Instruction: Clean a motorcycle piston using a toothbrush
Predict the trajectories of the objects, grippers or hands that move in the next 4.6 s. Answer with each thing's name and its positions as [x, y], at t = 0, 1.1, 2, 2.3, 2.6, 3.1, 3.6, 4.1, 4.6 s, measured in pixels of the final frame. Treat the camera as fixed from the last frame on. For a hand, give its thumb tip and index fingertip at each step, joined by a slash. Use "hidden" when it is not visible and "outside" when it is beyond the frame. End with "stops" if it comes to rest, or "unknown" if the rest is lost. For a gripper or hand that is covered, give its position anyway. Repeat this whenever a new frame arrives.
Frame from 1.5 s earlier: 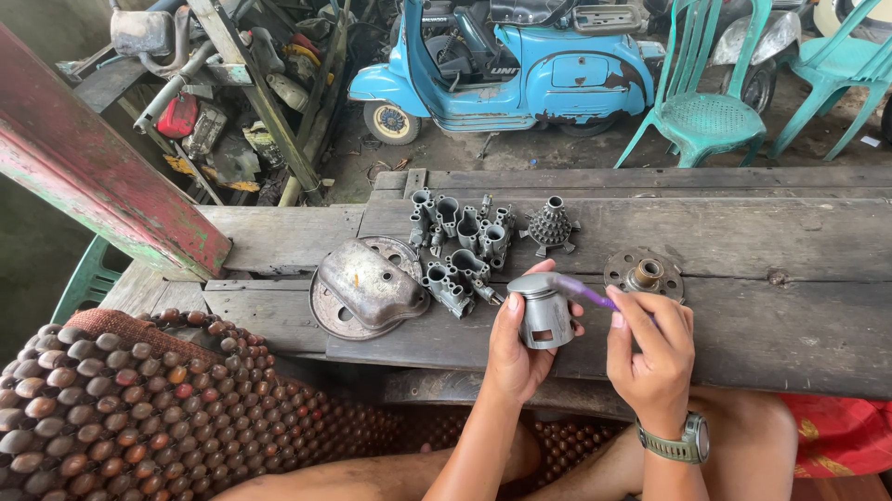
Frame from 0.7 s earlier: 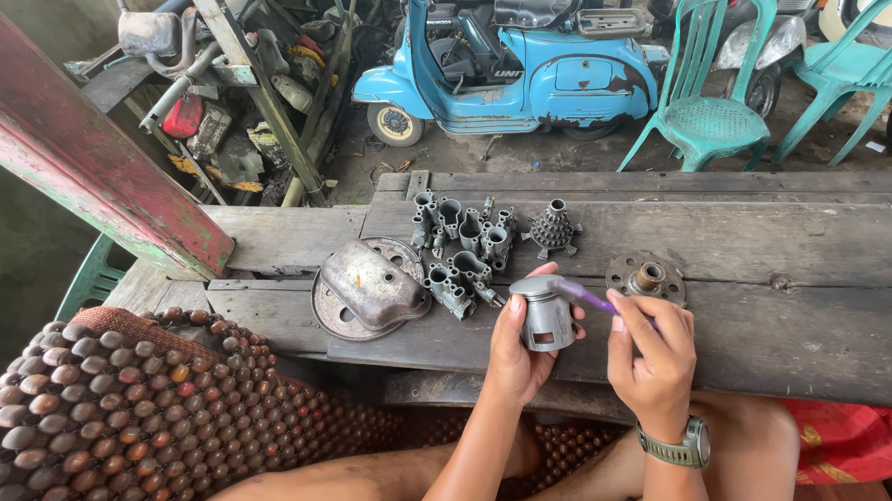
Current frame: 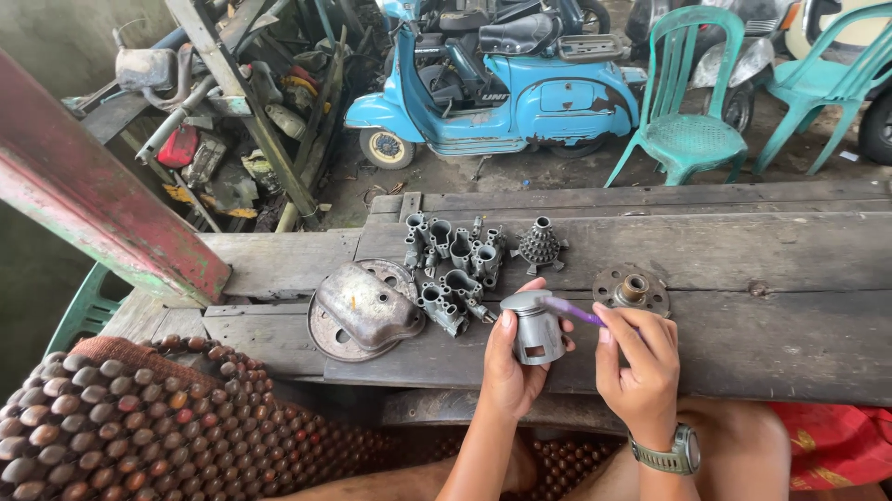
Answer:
right hand: [610, 328]/[597, 308] [601, 336]/[590, 312] [602, 338]/[592, 321] [598, 341]/[588, 325] [600, 344]/[591, 328] stops

